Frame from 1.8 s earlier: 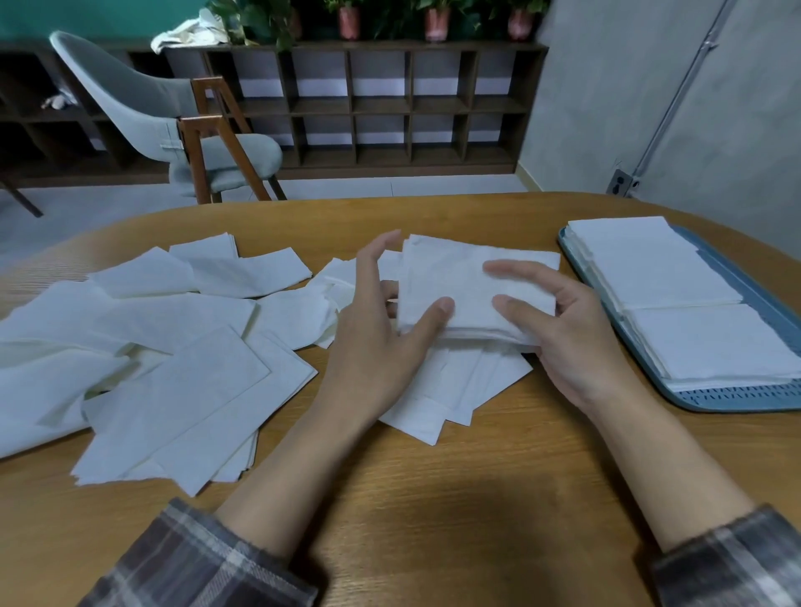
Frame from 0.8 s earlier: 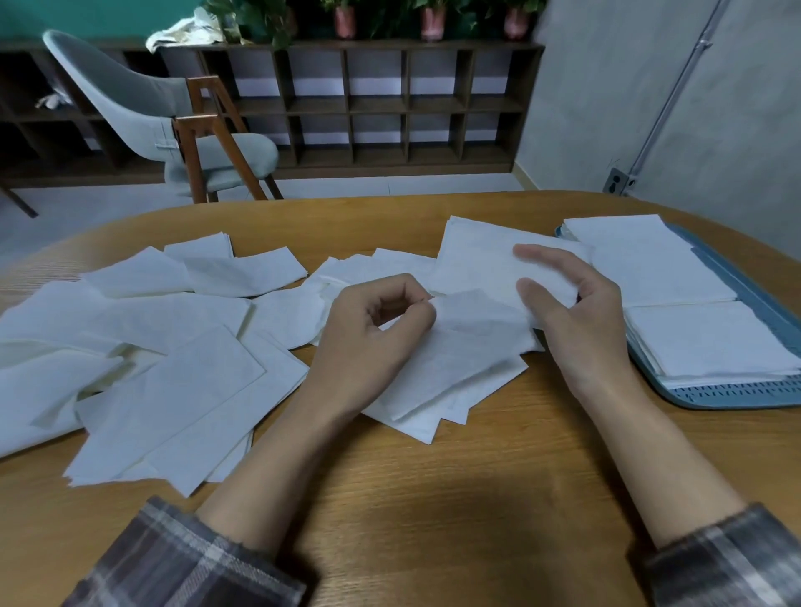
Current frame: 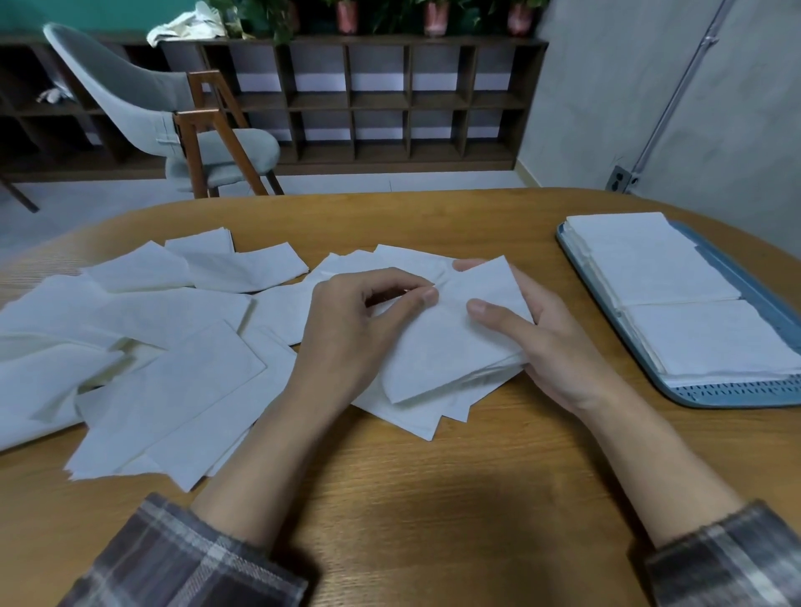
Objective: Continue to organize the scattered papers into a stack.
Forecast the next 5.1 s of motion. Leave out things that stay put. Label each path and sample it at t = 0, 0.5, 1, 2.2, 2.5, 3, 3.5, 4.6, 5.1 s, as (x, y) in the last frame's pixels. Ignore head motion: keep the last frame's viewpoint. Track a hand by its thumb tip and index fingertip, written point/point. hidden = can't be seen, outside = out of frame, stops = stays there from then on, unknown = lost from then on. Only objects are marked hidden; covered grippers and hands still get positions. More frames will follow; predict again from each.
stack of white paper napkins: (461, 333) (454, 333) (461, 318) (507, 272) (505, 273) (482, 263) (453, 306) (455, 297) (499, 273)
white paper napkin: hidden hidden hidden (421, 342) (419, 341) (468, 323) (451, 306) (455, 297) hidden
left hand: (426, 294)/(431, 295) (427, 298)/(429, 284) (421, 274)/(420, 265) (434, 342)/(427, 318) (422, 327)/(417, 324) (427, 299)/(431, 301) (421, 285)/(409, 260) (437, 294)/(402, 232) (476, 362)/(448, 282)
right hand: (470, 304)/(457, 269) (470, 308)/(459, 257) (484, 290)/(499, 219) (527, 276)/(525, 242) (526, 277)/(520, 243) (518, 263)/(485, 267) (481, 289)/(471, 249) (485, 277)/(496, 219) (511, 281)/(513, 242)

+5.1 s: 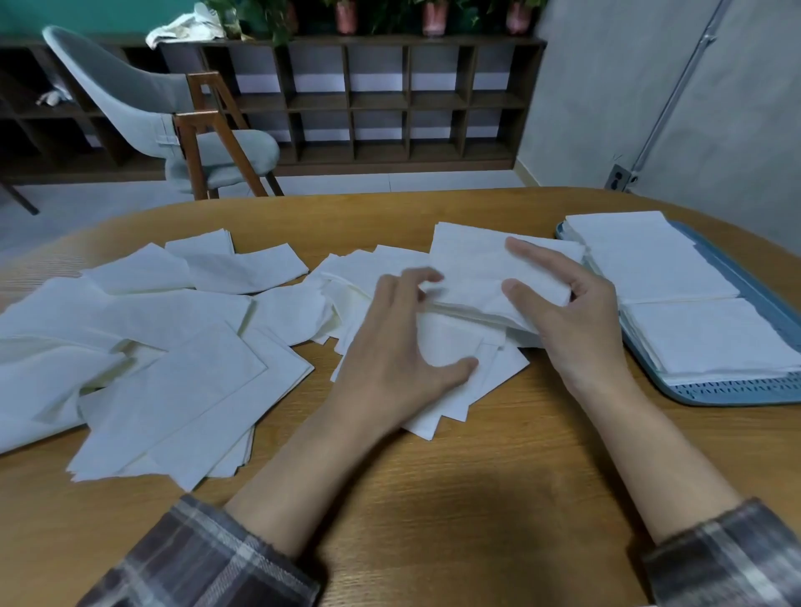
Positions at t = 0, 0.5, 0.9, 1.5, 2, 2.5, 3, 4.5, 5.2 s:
stack of white paper napkins: (498, 273) (497, 273) (494, 273) (489, 288) (486, 294) (489, 291) (489, 277) (522, 283) (536, 289)
white paper napkin: (441, 350) (441, 350) (447, 366) (437, 345) (427, 348) (436, 363) (466, 321) (463, 301) (461, 301)
left hand: (476, 361)/(447, 282) (445, 342)/(452, 320) (451, 331)/(443, 329) (426, 284)/(436, 307) (423, 287)/(426, 330) (445, 305)/(443, 345) (460, 348)/(459, 292) (432, 303)/(433, 274) (428, 299)/(429, 277)
right hand: (511, 280)/(512, 241) (510, 281)/(509, 243) (508, 279)/(498, 260) (480, 299)/(469, 300) (475, 314)/(463, 303) (469, 309)/(456, 305) (491, 285)/(486, 288) (515, 265)/(517, 275) (518, 262)/(511, 276)

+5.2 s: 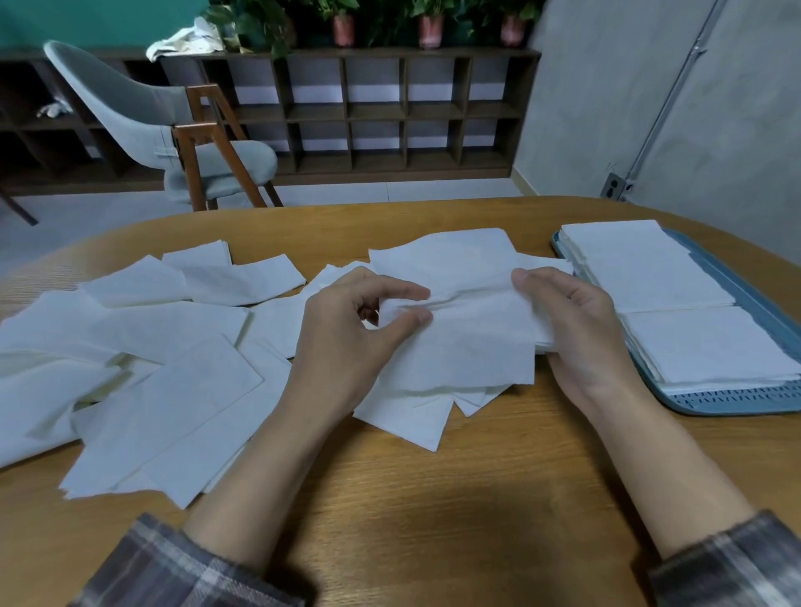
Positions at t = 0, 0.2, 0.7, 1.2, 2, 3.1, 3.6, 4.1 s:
stack of white paper napkins: (532, 300) (533, 301) (533, 299) (520, 297) (460, 315) (446, 343) stops
white paper napkin: (457, 313) (457, 311) (454, 306) (461, 299) (442, 332) (444, 343) stops
left hand: (424, 311)/(425, 288) (427, 308)/(426, 285) (421, 304)/(422, 279) (419, 290)/(417, 284) (421, 302)/(417, 276) (427, 297)/(425, 306) (444, 335)/(430, 305) (434, 287)/(446, 307)
right hand: (513, 273)/(506, 288) (516, 273)/(507, 286) (517, 271)/(508, 289) (521, 255)/(493, 268) (476, 305)/(468, 298) (464, 314)/(462, 260) (482, 288)/(462, 275) (490, 291)/(467, 264)

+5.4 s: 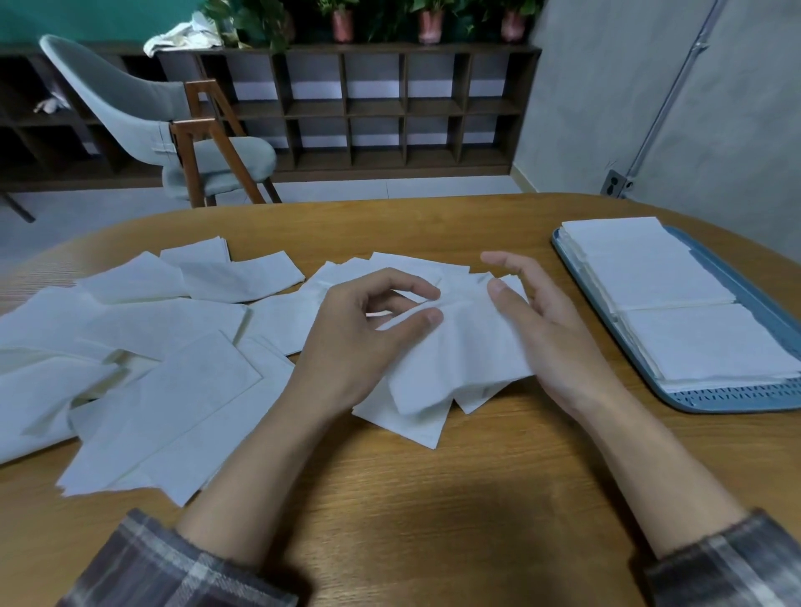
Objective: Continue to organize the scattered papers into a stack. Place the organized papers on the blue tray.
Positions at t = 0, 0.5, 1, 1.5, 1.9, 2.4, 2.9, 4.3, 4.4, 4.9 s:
stack of white paper napkins: (453, 340) (451, 342) (449, 341) (457, 323) (472, 314) (597, 289) (650, 274) (653, 269) (653, 266) (667, 273)
left hand: (435, 310)/(433, 300) (426, 325)/(420, 301) (422, 297)/(436, 314) (385, 284)/(419, 278) (455, 322)/(460, 290) (592, 291)/(585, 256) (646, 274)/(635, 246) (667, 276)/(633, 230) (653, 271)/(619, 221) (414, 333)/(415, 302)
right hand: (488, 278)/(480, 252) (474, 300)/(480, 250) (471, 307)/(483, 245) (478, 313)/(467, 281) (500, 311)/(493, 267) (639, 301)/(642, 244) (688, 278)/(687, 238) (683, 265)/(667, 221) (673, 260)/(658, 213) (482, 317)/(465, 285)

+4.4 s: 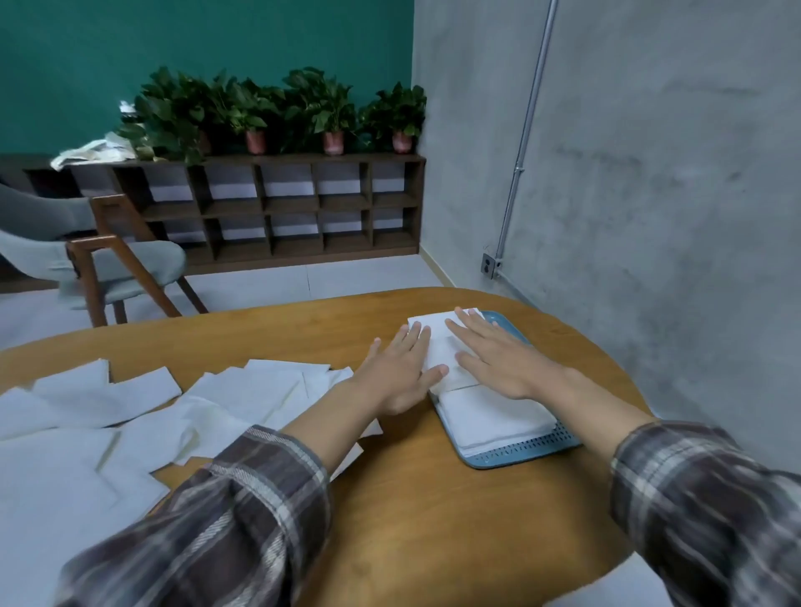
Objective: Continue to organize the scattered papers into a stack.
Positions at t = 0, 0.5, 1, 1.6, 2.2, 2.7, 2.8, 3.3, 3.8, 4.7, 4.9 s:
thin bunch of white paper napkins: hidden (302, 431) (290, 444) (283, 429) (276, 432) (278, 434) (269, 437) (308, 404) (309, 397) (309, 426) (317, 409)
white paper napkin: hidden hidden hidden hidden hidden hidden hidden (298, 468) (306, 462) (263, 445) (273, 424)
left hand: (443, 362)/(426, 323) (260, 437)/(265, 408) (261, 433)/(266, 420) (250, 418)/(251, 401) (218, 393)/(229, 399) (239, 413)/(246, 403) (235, 408)/(237, 396) (273, 442)/(265, 409) (303, 479)/(306, 477) (255, 418)/(254, 401) (268, 435)/(252, 392)
right hand: (458, 351)/(451, 315) (318, 415)/(308, 388) (293, 431)/(287, 421) (284, 412)/(282, 409) (302, 423)/(291, 408) (324, 419)/(286, 404) (321, 407)/(283, 387) (321, 395)/(310, 387) (327, 395)/(312, 381) (292, 410)/(288, 410) (308, 387)/(304, 388)

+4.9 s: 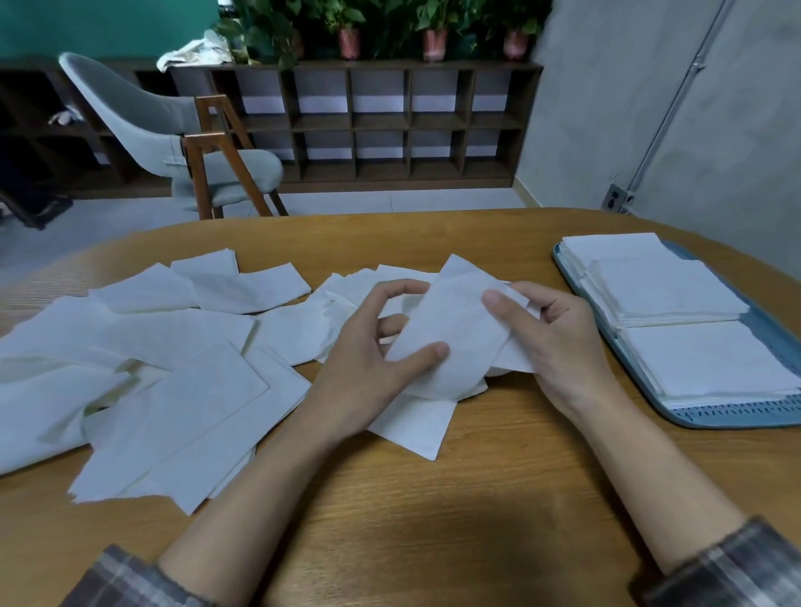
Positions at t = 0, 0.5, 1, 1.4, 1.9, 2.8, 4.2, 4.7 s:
thin bunch of white paper napkins: (494, 323) (437, 342) (441, 344) (469, 312) (469, 309) (461, 316) (434, 354) (441, 327)
white paper napkin: (453, 330) (437, 344) hidden hidden hidden hidden hidden hidden
white paper napkin: hidden hidden hidden (435, 377) (438, 376) (428, 358) (432, 357) (441, 327)
left hand: (448, 343)/(428, 289) (427, 333)/(412, 281) (424, 322)/(419, 291) (444, 361)/(428, 312) (440, 366)/(440, 366) (423, 331)/(433, 339) (422, 340)/(413, 312) (418, 322)/(396, 276)
right hand: (492, 293)/(480, 295) (467, 326)/(452, 311) (464, 321)/(479, 266) (489, 314)/(475, 294) (493, 315)/(475, 291) (457, 338)/(448, 315) (446, 344)/(446, 302) (461, 334)/(449, 309)

